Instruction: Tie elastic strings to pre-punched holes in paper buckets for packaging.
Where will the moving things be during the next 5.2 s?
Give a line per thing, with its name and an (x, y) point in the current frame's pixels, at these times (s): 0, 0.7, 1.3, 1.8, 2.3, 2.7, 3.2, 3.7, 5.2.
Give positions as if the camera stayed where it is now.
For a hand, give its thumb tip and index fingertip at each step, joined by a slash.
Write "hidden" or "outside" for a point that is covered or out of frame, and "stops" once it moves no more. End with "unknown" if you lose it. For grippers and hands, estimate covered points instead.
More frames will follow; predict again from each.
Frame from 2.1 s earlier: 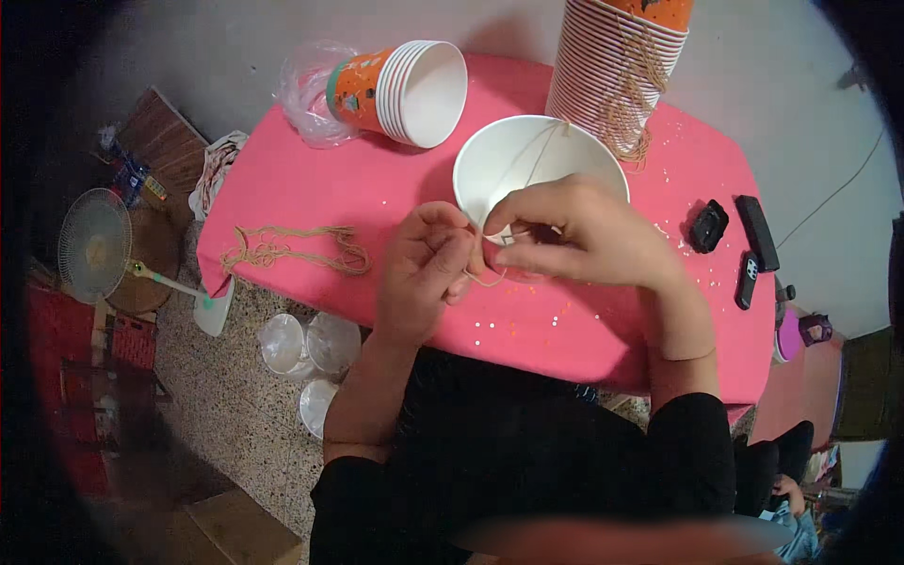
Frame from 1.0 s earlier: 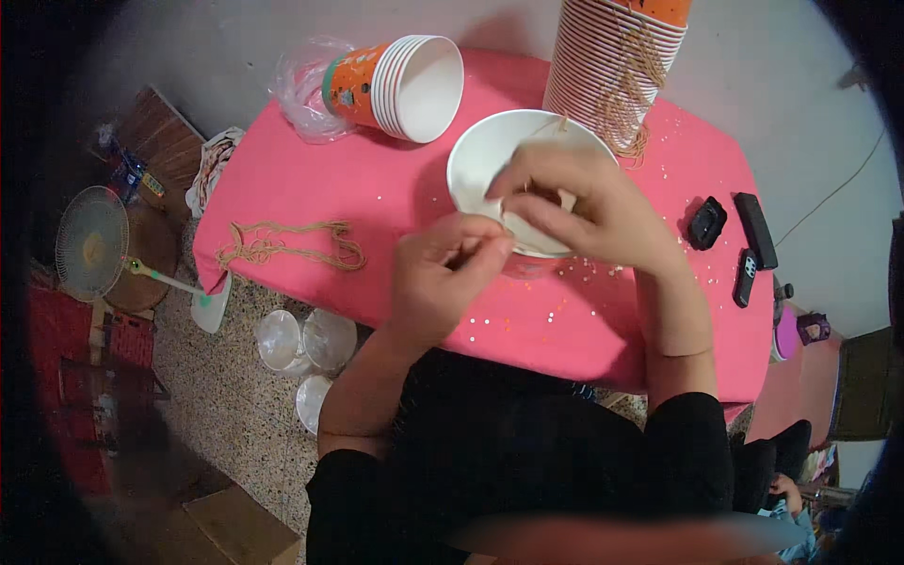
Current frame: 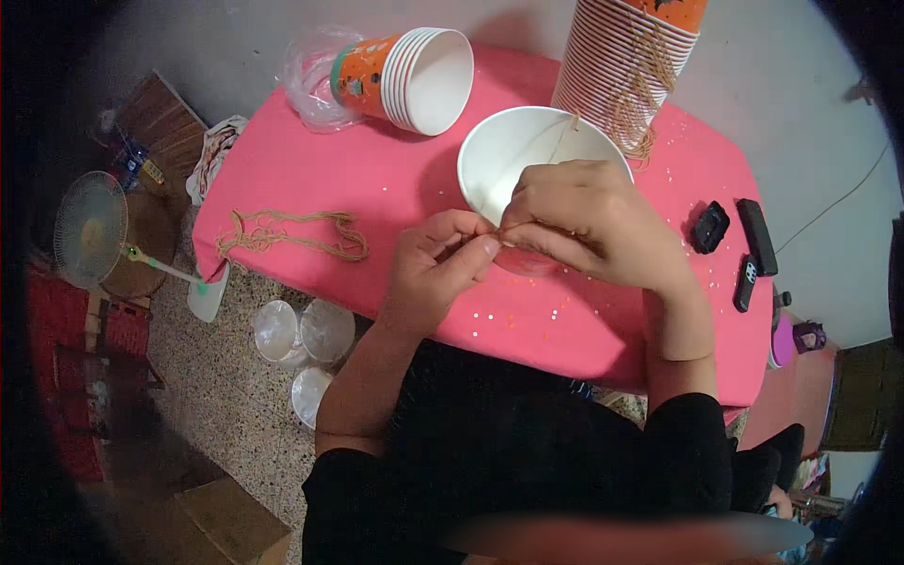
orange paper bucket: (540, 181) (543, 183) (544, 181) (542, 181) (532, 180) (519, 185) (520, 186) (531, 191) (756, 28)
tan elastic string: (501, 230) (500, 234) (493, 228) (488, 220) (507, 185) (511, 186) (503, 200) (552, 171) hidden
left hand: (490, 244)/(494, 236) (493, 242)/(489, 236) (475, 228)/(471, 225) (469, 220)/(476, 223) (463, 224)/(473, 225) (461, 220)/(459, 203) (474, 211)/(470, 202) (465, 227)/(461, 219) (477, 168)/(480, 160)
right hand: (523, 236)/(530, 225) (506, 227)/(518, 227) (494, 245)/(508, 224) (497, 236)/(495, 222) (532, 185)/(535, 174) (538, 186)/(541, 176) (537, 209)/(533, 192) (627, 136)/(641, 121) unknown

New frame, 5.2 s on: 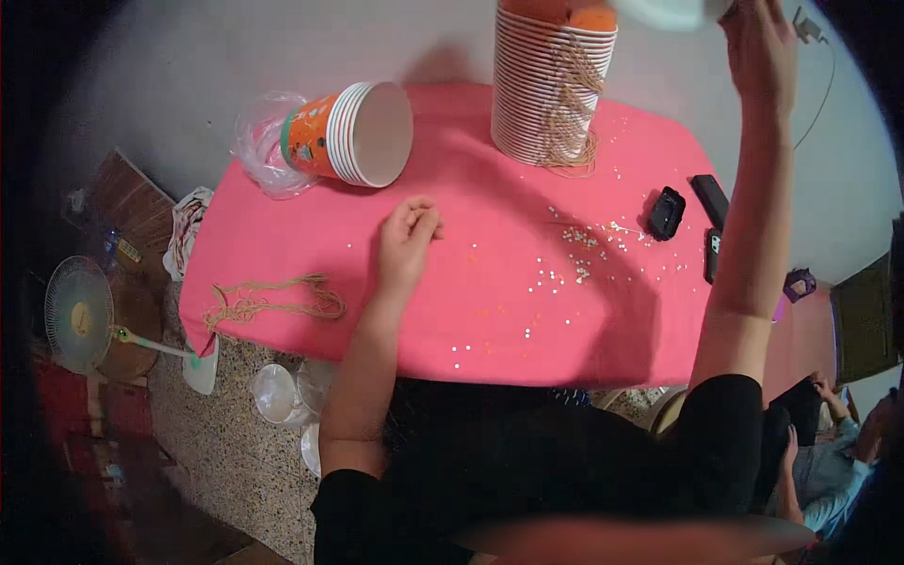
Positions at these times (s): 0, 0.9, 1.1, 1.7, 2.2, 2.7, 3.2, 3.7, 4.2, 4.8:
orange paper bucket: (670, 11) (576, 14) (572, 15) (581, 17) (582, 16) (578, 5) stops
orange paper bucket: (381, 134) (381, 134) (381, 134) (381, 134) (381, 134) (381, 134) (380, 130) (395, 135) (399, 133) (446, 170)
short stack of orange paper buckets: (332, 134) (332, 134) (332, 134) (332, 134) (332, 134) (332, 134) (323, 143) (328, 149) (327, 154) (336, 135)
left hand: (432, 210)/(433, 202) (454, 233)/(452, 230) (454, 233)/(453, 229) (455, 234)/(453, 230) (458, 235)/(455, 228) (457, 234)/(455, 225) (361, 192)/(344, 180) (370, 186)/(352, 180) (381, 187)/(355, 179) (357, 187)/(342, 181)
right hand: outside outside outside outside outside (452, 52)/(456, 21) (353, 163)/(362, 170) (377, 178)/(390, 185) (390, 180)/(403, 182) (476, 255)/(476, 236)

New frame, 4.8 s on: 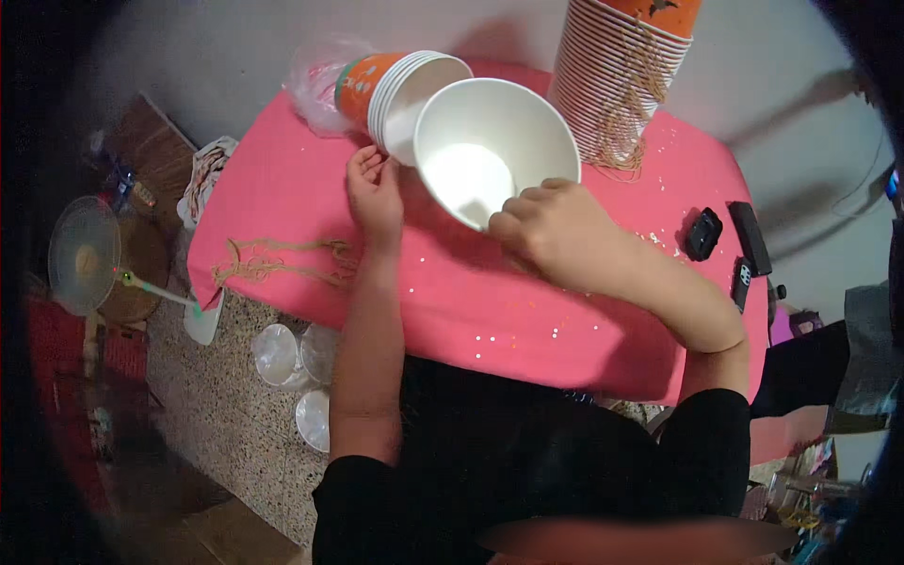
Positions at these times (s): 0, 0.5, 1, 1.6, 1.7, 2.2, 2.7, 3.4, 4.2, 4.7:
orange paper bucket: (654, 13) (619, 7) (643, 9) stops
orange paper bucket: (494, 153) (463, 164) (463, 164) (463, 164) (463, 164) (497, 162) (509, 167) (515, 169) (506, 174) (506, 178)
left hand: (392, 156)/(375, 148) (382, 164)/(372, 155) (387, 164)/(379, 153) (381, 166)/(387, 157) (379, 164)/(388, 151) (407, 181)/(394, 139) (498, 224)/(427, 131) (496, 224)/(430, 130) (509, 244)/(411, 138) (506, 239)/(413, 134)
right hand: (516, 247)/(520, 228) outside outside outside (534, 131)/(511, 102) (521, 210)/(515, 196) (564, 211)/(547, 189) (533, 218)/(514, 205) (559, 215)/(539, 206) (555, 219)/(541, 208)

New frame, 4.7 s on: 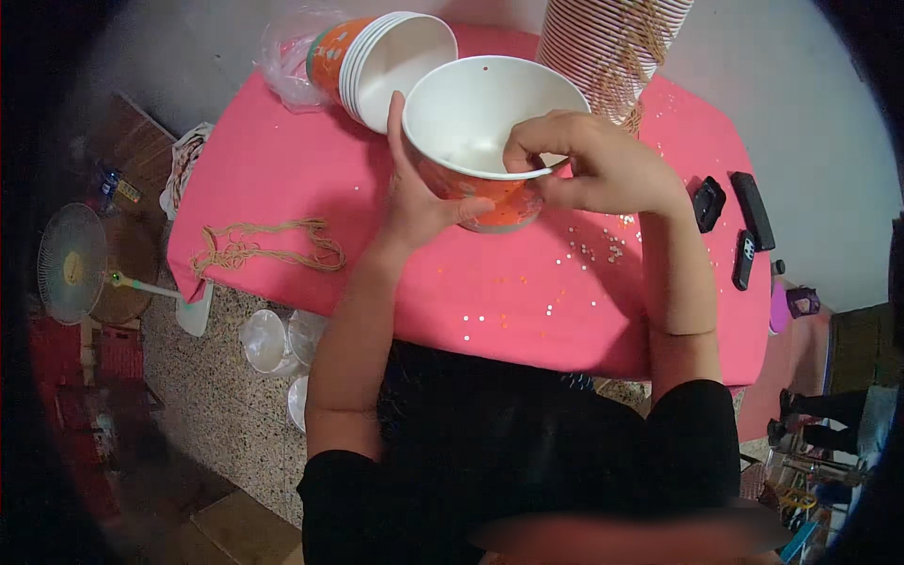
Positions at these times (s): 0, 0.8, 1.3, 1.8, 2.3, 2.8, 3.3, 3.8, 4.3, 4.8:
bundle of tan elastic strings: (266, 247) (266, 247) (266, 247) (266, 247) (251, 246) (284, 244) (263, 258) (292, 258) (277, 241) (268, 241)
left hand: (497, 207)/(391, 96) (491, 204)/(393, 97) (487, 193)/(400, 92) (326, 221)/(320, 213) (311, 258)/(309, 244) (266, 207)/(260, 202) (398, 254)/(392, 243) (290, 268)/(288, 249) (213, 247)/(211, 240) (193, 229)/(187, 219)
right hand: (553, 184)/(537, 171) (534, 189)/(536, 172) (535, 185)/(522, 170) (496, 192)/(497, 177) (505, 188)/(499, 170) (501, 186)/(497, 170) (436, 287)/(401, 230) (438, 274)/(429, 270) (442, 258)/(435, 253) (474, 265)/(473, 253)

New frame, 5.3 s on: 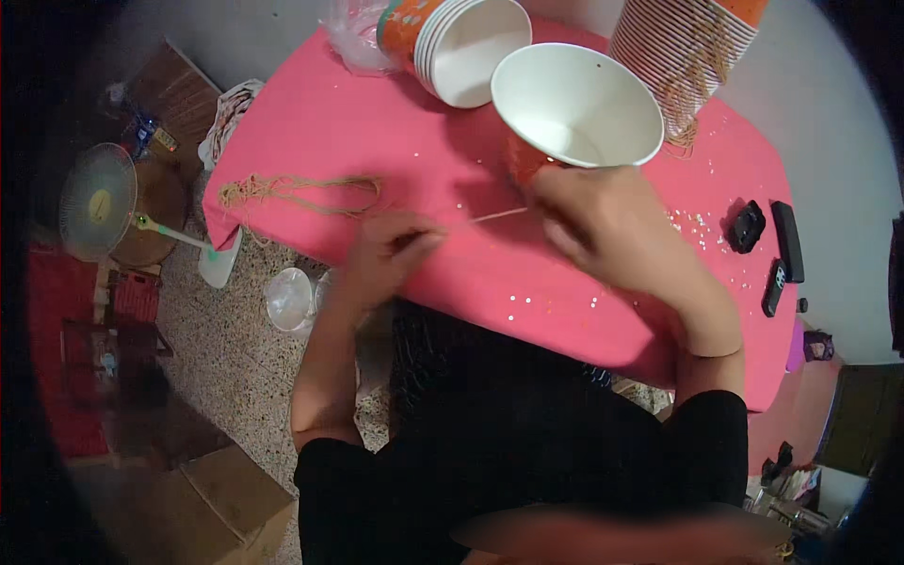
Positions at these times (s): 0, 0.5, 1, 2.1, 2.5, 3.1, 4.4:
orange paper bucket: (575, 117) (575, 117) (575, 117) (575, 117) (575, 117) (577, 124) (597, 148)
tan elastic string: (487, 218) (529, 141) (555, 146) (553, 296) (547, 295) (566, 293) (573, 291)
left hand: (435, 246)/(437, 236) (363, 209)/(368, 200) (344, 206)/(349, 201) (444, 199)/(451, 174) (483, 201)/(492, 196) (524, 179)/(520, 177) (535, 188)/(530, 186)
right hand: (548, 218)/(555, 199) (715, 125)/(713, 107) (782, 147)/(782, 127) (514, 219)/(525, 222) (513, 226)/(521, 221) (597, 175)/(586, 158) (570, 174)/(547, 156)

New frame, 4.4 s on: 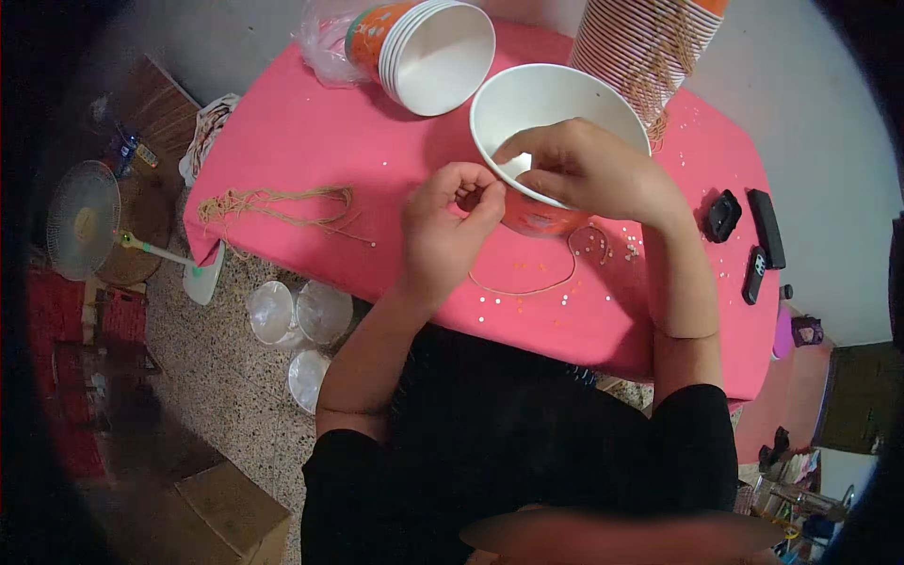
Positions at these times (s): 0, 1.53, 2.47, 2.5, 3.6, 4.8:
tan elastic string: (541, 290) (619, 193) (595, 207) (597, 207) (575, 235) (592, 246)
left hand: (497, 189)/(492, 188) (447, 236)/(469, 224) (528, 183)/(533, 177) (532, 186)/(536, 179) (497, 174)/(503, 174) (490, 178)/(485, 168)
right hand: (531, 173)/(508, 157) (875, 176)/(860, 191) (569, 148)/(565, 143) (566, 141)/(561, 135) (539, 165)/(543, 159) (515, 180)/(526, 171)

